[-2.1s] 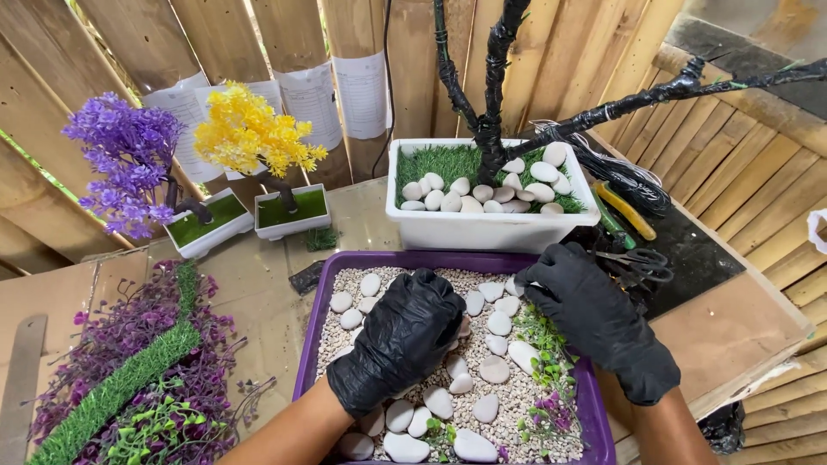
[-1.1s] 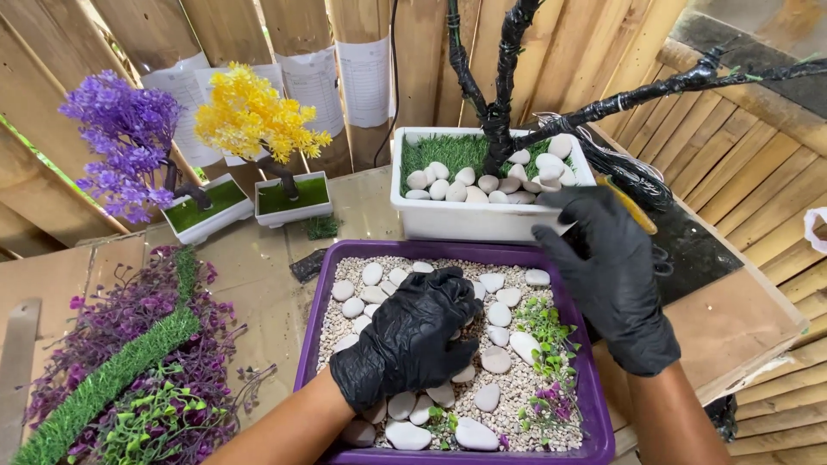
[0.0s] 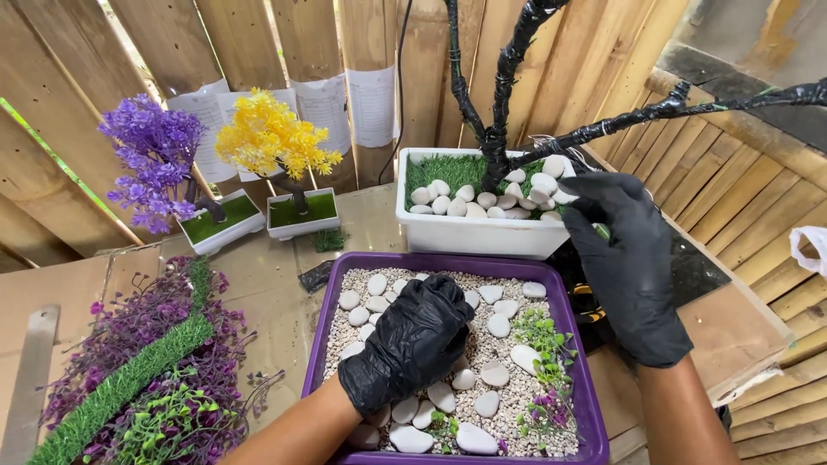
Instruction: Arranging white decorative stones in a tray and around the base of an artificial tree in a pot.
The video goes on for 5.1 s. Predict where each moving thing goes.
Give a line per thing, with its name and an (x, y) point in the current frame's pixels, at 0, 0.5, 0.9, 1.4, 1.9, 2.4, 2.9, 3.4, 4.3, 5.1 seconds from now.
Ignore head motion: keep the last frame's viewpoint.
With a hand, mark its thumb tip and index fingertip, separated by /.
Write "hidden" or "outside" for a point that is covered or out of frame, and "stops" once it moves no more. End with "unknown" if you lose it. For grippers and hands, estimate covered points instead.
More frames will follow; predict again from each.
round beige stone: (494, 375) (495, 374) hidden hidden hidden hidden hidden hidden hidden (501, 359)
left hand: (459, 343)/(460, 330) (480, 362)/(461, 350) (446, 309)/(453, 311) (381, 394)/(390, 383) (387, 407)/(383, 402) (340, 416)/(344, 373) (379, 409)/(394, 357) (384, 416)/(399, 350) (372, 416)/(384, 349) (386, 381)/(387, 326)
right hand: (563, 211)/(562, 187) (500, 374)/(496, 365) (493, 376)/(494, 371) (484, 382)/(483, 376) (465, 403)/(452, 393) (490, 353)/(477, 326) (460, 367)/(437, 337) (465, 366)/(441, 326) (492, 354)/(456, 334) (477, 275)/(454, 260)

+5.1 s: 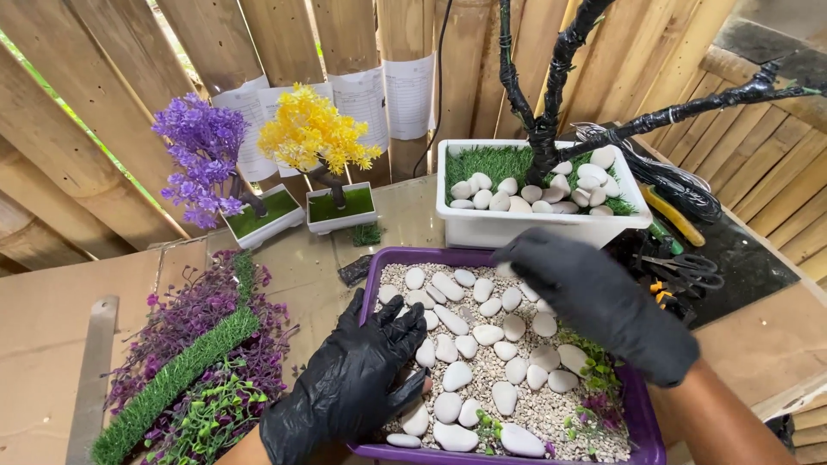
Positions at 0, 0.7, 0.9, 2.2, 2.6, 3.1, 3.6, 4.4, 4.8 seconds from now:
long white stone: (447, 287) (447, 287) (447, 287) (447, 287) (447, 287) (452, 295) (461, 296) (486, 301) (486, 301)
left hand: (426, 378)/(426, 323) (428, 382)/(424, 341) (416, 381)/(422, 341) (391, 339)/(405, 304) (415, 339)/(421, 287) (431, 349)/(428, 302) (497, 353)/(494, 300) (554, 359)/(532, 349) (569, 365)/(573, 313)
right hand: (519, 272)/(494, 257) (547, 322)/(511, 301) (565, 320)/(545, 290) (571, 313)/(556, 300) (575, 312)/(556, 299) (585, 299)/(583, 269) (586, 302)/(572, 273) (574, 310)/(559, 286) (583, 309)/(577, 275)

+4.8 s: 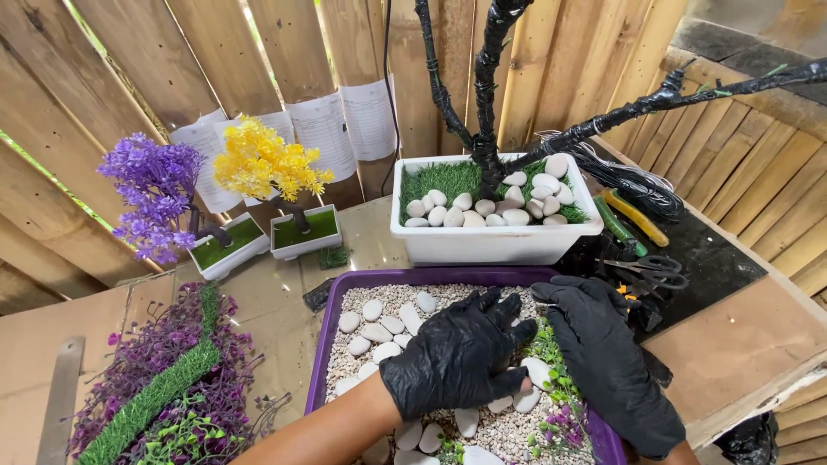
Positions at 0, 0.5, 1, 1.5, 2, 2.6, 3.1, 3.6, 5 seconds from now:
round white stone: (349, 322) (349, 322) (349, 322) (349, 322) (349, 322) (349, 322) (349, 322) (349, 322) (344, 352)
left hand: (527, 379)/(531, 324) (486, 443)/(499, 374) (463, 396)/(451, 298) (456, 434)/(445, 364) (446, 460)/(458, 359) (452, 448)/(455, 347) (411, 375)/(398, 303) (401, 439)/(389, 347) (430, 441)/(412, 338)

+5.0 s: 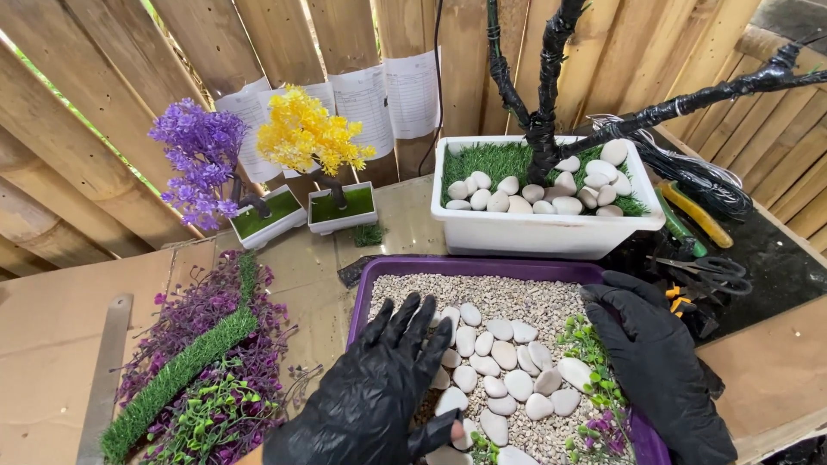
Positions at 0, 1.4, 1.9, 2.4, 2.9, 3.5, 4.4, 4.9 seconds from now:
bright white oval stone: (575, 373) (575, 373) (592, 393) (592, 392) (592, 392) (600, 391) (601, 403) (601, 403)
long white stone: (448, 324) (448, 324) (448, 324) (458, 330) (467, 335) (468, 347) stops
left hand: (460, 427)/(447, 322) (552, 450)/(589, 370) (546, 464)/(590, 415) (538, 416)/(567, 349) (504, 461)/(538, 382) (550, 463)/(590, 402) (454, 422)/(453, 326) (437, 421)/(466, 372)

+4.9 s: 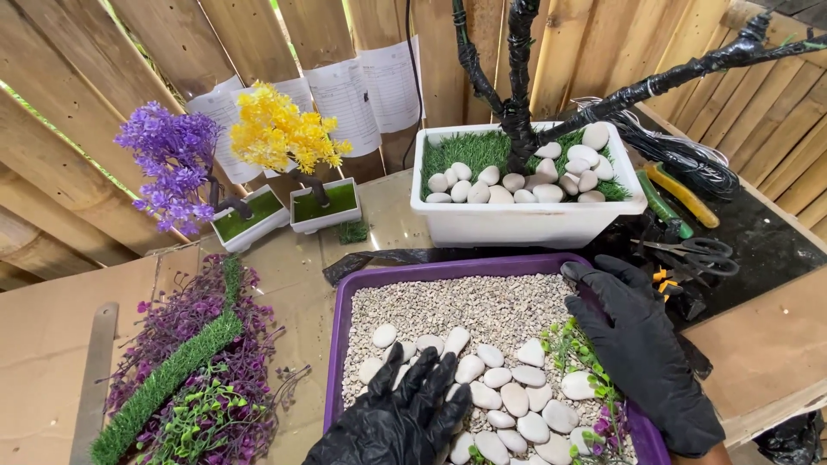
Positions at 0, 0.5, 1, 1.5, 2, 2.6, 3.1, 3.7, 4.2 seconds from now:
long white stone: (455, 344) (462, 346) (471, 349) (472, 368) stops
left hand: (428, 413)/(456, 363) (477, 435)/(484, 334) (496, 464)/(535, 404) (548, 415)/(582, 376) (556, 451)/(594, 398) (506, 447)/(531, 379) outside/(520, 378) (453, 444)/(490, 386) (427, 428)/(436, 350)

